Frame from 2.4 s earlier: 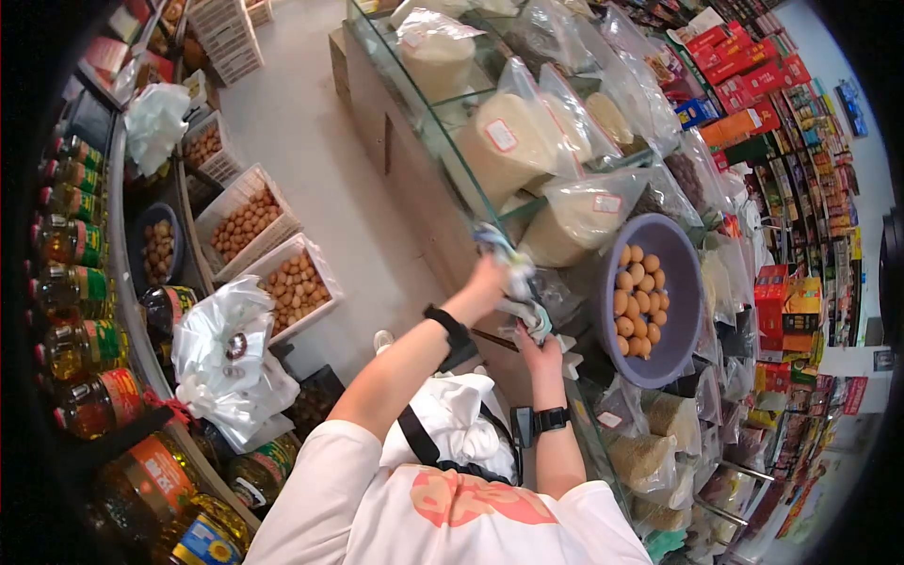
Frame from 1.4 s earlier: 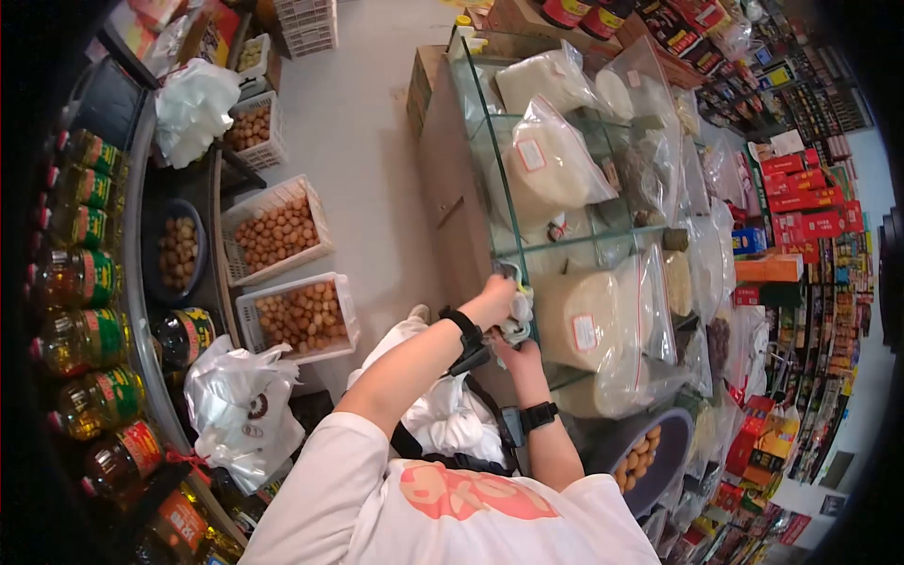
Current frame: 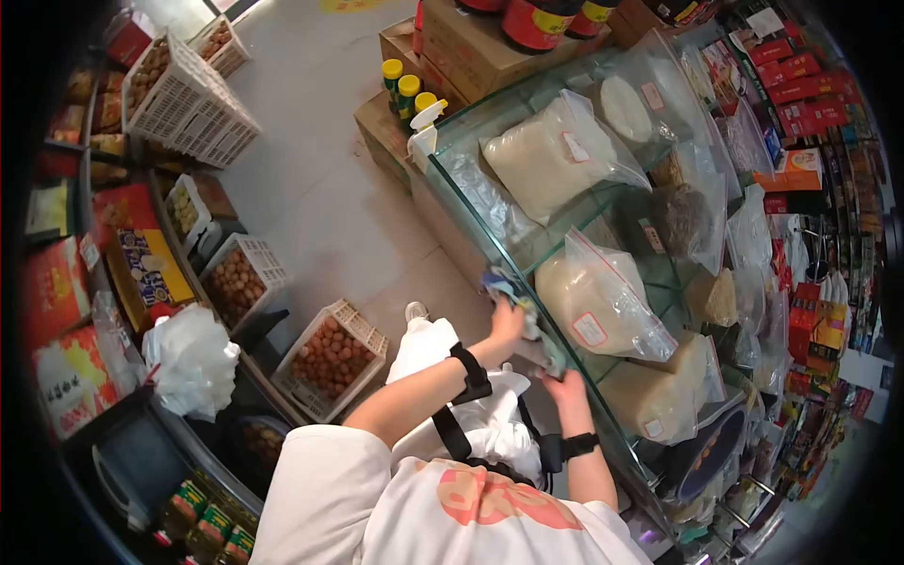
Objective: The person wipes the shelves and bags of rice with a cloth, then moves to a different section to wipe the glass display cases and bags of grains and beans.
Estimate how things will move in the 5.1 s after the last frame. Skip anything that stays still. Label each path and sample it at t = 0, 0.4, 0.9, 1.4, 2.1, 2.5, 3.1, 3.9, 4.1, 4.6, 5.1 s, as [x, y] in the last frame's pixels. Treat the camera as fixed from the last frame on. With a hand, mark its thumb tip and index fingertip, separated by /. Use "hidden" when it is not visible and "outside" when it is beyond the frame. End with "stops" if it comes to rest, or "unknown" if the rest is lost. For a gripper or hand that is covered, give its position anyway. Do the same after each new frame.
blue, white and yellow patterned cloth: [511, 297] [406, 191] [455, 248] [441, 206] [524, 289] [571, 373] [616, 442] [637, 492] [637, 495] [651, 512] [654, 518]
teal and white striped cloth: [548, 355] [475, 282] [493, 332] [531, 336] [556, 353] [594, 421] [636, 496] [611, 543] [609, 553] outside [644, 548]
left hand: [514, 302]/[509, 286] [405, 192]/[410, 184] [458, 249]/[464, 238] [433, 188]/[439, 183] [526, 308]/[523, 282] [575, 375]/[579, 368] [622, 443]/[625, 442] [639, 491]/[640, 493] [640, 493]/[640, 495] [653, 510]/[652, 513] [657, 517]/[656, 518]
right hand: [557, 352]/[549, 343] [480, 283]/[480, 270] [511, 325]/[501, 316] [558, 349]/[546, 341] [558, 369]/[558, 358] [608, 429]/[606, 417] [631, 502]/[637, 497] [610, 548]/[607, 548] [608, 557]/[604, 557] outside [644, 550]/[645, 547]

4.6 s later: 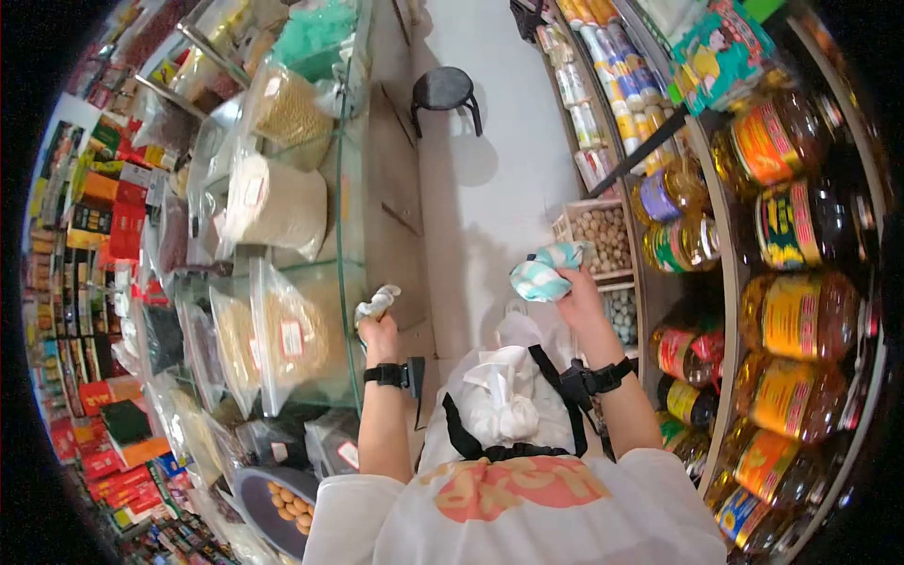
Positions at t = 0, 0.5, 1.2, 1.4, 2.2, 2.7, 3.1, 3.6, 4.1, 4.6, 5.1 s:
blue, white and yellow patterned cloth: [376, 304] [374, 224] [387, 197] [379, 177] [388, 49] [374, 54] [376, 52] [376, 8] [373, 5] outside outside
teal and white striped cloth: [544, 273] [423, 156] [362, 111] [361, 79] [413, 7] [374, 15] outside outside outside outside outside
left hand: [370, 302]/[373, 300] [366, 223]/[369, 215] [375, 203]/[376, 197] [364, 186]/[365, 181] [386, 50]/[377, 53] [371, 54]/[366, 58] [372, 52]/[365, 59] [374, 8]/[369, 11] [371, 2]/[363, 9] outside outside/[367, 1]
right hand: [556, 271]/[559, 251] [425, 157]/[420, 148] [356, 108]/[353, 102] [360, 78]/[357, 73] [416, 3]/[409, 5] [376, 13]/[371, 17] outside outside outside outside outside

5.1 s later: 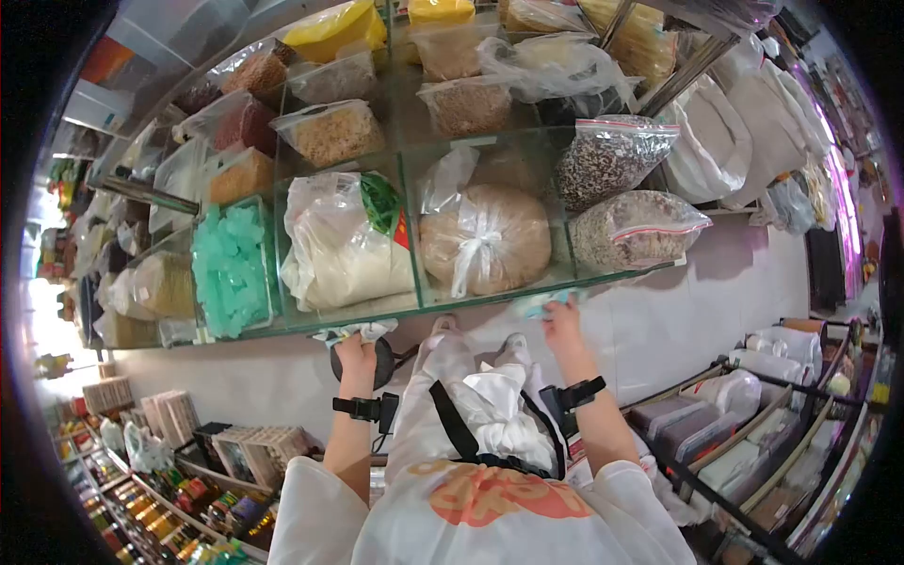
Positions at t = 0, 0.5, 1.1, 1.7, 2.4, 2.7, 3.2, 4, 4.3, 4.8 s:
blue, white and yellow patterned cloth: [359, 332] [476, 326] [425, 311] [418, 156] [421, 189] [441, 247] [442, 290] [417, 257] [413, 247] [425, 240]
teal and white striped cloth: [545, 302] [609, 296] [566, 259] [532, 159] [533, 194] [543, 237] [569, 295] [573, 215] [571, 262] [566, 256]
left hand: [359, 325]/[347, 310] [458, 332]/[449, 317] [435, 335]/[439, 300] [397, 182]/[405, 147] [418, 209]/[430, 183] [427, 273]/[439, 244] [440, 324]/[446, 296] [427, 272]/[402, 253] [428, 246]/[403, 235] [434, 246]/[408, 230]
right hand: [548, 304]/[558, 289] [610, 327]/[611, 293] [571, 300]/[554, 273] [564, 187]/[560, 146] [551, 215]/[544, 184] [567, 273]/[560, 239] [593, 309]/[592, 285] [569, 251]/[585, 232] [566, 279]/[582, 260] [575, 278]/[579, 252]

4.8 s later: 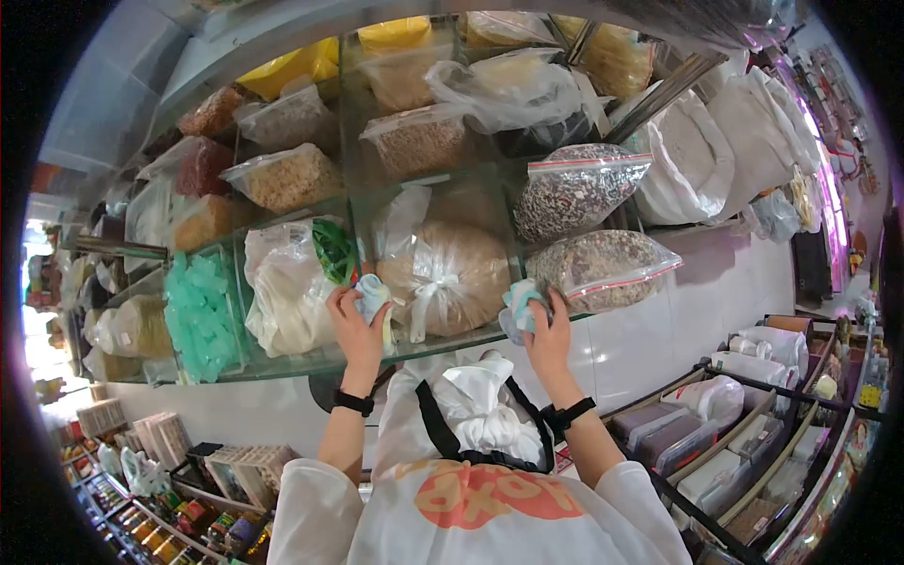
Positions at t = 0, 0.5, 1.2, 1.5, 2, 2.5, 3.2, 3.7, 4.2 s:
blue, white and yellow patterned cloth: [373, 301] [378, 345] [356, 240] [355, 200] [357, 223] [379, 322] [378, 303] [356, 203] [357, 200]
teal and white striped cloth: [521, 307] [536, 328] [506, 239] [488, 180] [495, 208] [522, 321] [512, 271] [483, 191] [482, 189]
left hand: [383, 304]/[356, 292] [379, 355]/[354, 344] [368, 255]/[352, 221] [363, 217]/[350, 183] [365, 241]/[352, 207] [387, 340]/[373, 308] [378, 320]/[368, 289] [358, 221]/[348, 189] [353, 223]/[347, 187]
right hand: [531, 327]/[534, 304] [547, 351]/[546, 326] [511, 262]/[498, 227] [497, 194]/[487, 159] [497, 219]/[497, 204] [533, 332]/[534, 314] [513, 284]/[516, 267] [493, 199]/[493, 178] [488, 195]/[490, 178]

